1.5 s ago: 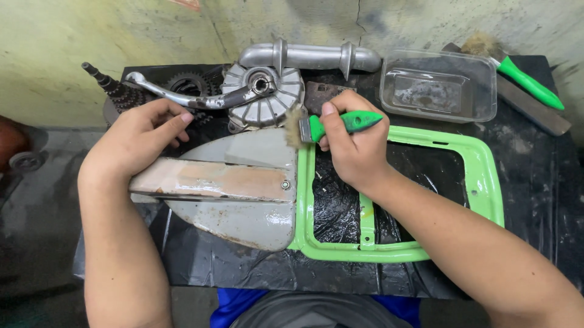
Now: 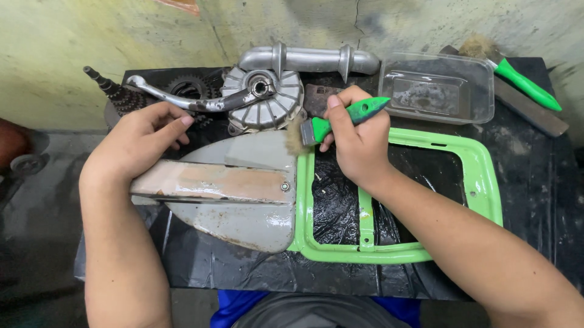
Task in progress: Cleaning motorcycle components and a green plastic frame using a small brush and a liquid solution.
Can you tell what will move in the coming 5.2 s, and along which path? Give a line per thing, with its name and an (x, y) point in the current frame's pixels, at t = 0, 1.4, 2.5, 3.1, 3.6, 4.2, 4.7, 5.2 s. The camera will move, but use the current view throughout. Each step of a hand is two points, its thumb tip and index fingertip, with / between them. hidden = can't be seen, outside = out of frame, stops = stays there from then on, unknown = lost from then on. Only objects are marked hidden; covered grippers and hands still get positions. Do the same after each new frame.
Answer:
green-handled paintbrush: (334, 122) (339, 136) (339, 130) (322, 158) (317, 192) (334, 162) (393, 118) (406, 118)
left hand: (188, 120)/(188, 131) (188, 121)/(190, 130) (188, 120)/(190, 130) (188, 121)/(190, 131) (188, 120)/(189, 130) (189, 121)/(188, 133) (185, 116)/(189, 118) (240, 126)/(238, 124)
right hand: (333, 100)/(332, 116) (335, 104)/(340, 126) (330, 101)/(336, 125) (312, 138)/(307, 147) (290, 182)/(314, 193) (310, 147)/(333, 161) (383, 116)/(387, 118) (378, 132)/(379, 115)

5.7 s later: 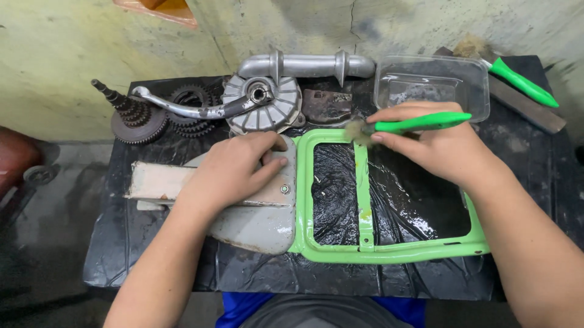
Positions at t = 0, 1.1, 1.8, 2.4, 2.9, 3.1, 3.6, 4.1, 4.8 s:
green-handled paintbrush: (403, 126) (390, 134) (380, 133) (361, 135) (353, 148) (354, 152) (353, 149) (355, 145) (349, 186)
right hand: (375, 139)/(371, 123) (363, 134)/(360, 125) (355, 130)/(351, 121) (349, 137)/(341, 124) (341, 155)/(329, 140) (340, 161)/(330, 149) (340, 157)/(331, 143) (346, 155)/(333, 139) (346, 193)/(329, 186)

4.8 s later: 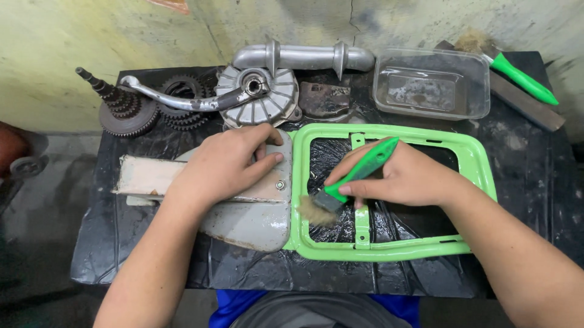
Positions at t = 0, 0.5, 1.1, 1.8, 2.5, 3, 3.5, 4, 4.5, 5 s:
green-handled paintbrush: (347, 183) (353, 145) (358, 133) (356, 138) (354, 140) (406, 120) (344, 151) (353, 141) (347, 182) (359, 136)
right hand: (344, 190)/(326, 183) (341, 152)/(330, 137) (346, 139)/(340, 123) (349, 147)/(341, 131) (344, 149)/(335, 133) (399, 113)/(394, 122) (332, 158)/(323, 149) (341, 147)/(334, 135) (336, 189)/(325, 185) (345, 137)/(340, 126)

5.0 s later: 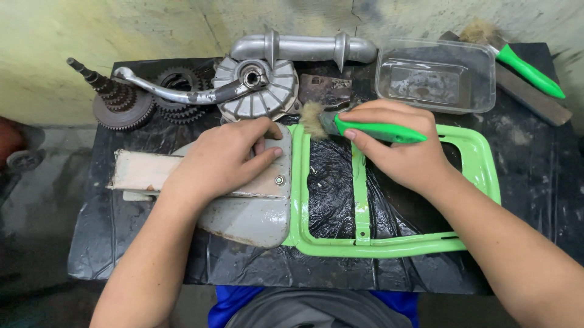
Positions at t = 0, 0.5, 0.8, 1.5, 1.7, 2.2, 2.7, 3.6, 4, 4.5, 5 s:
green-handled paintbrush: (360, 129) (343, 188) (349, 157) (357, 200) (384, 188) (400, 188) (395, 169) (416, 116) (378, 119) (415, 107) (418, 99)
right hand: (346, 131)/(342, 119) (335, 193)/(322, 191) (333, 167)/(323, 158) (350, 204)/(338, 209) (372, 199)/(367, 204) (398, 201)/(398, 200) (384, 173)/(377, 179) (402, 104)/(405, 113) (363, 125)/(369, 111) (405, 107)/(430, 116) (402, 94)/(410, 96)

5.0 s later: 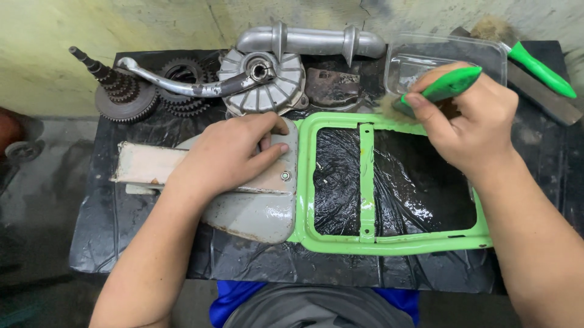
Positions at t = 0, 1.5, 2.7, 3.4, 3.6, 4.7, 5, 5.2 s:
green-handled paintbrush: (429, 96) (411, 104) (446, 86) (450, 98) (472, 93) (410, 118) (418, 112) (407, 132)
right hand: (412, 90)/(420, 92) (391, 105)/(401, 98) (428, 78)/(467, 105) (426, 87)/(426, 94) (465, 82)/(453, 68) (382, 130)/(383, 101) (385, 114)/(390, 100) (379, 141)/(381, 137)

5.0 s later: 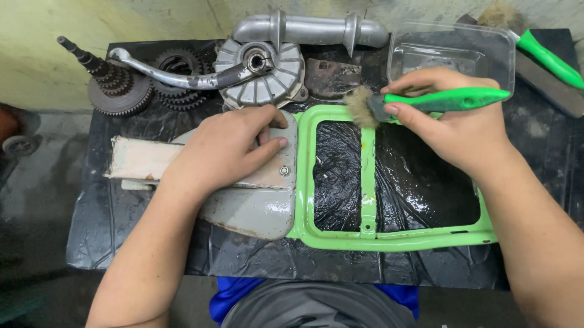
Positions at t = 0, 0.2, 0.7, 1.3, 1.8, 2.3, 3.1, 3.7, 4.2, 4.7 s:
green-handled paintbrush: (422, 103) (410, 124) (417, 117) (405, 140) (422, 124) (426, 113) (416, 141) (418, 135) (406, 157) (400, 185)
right hand: (387, 106)/(392, 91) (381, 133)/(383, 129) (386, 123)/(388, 119) (378, 148)/(377, 149) (393, 122)/(395, 129) (398, 109)/(409, 119) (385, 142)/(389, 150) (387, 133)/(392, 143) (378, 165)/(383, 172) (380, 203)/(376, 204)

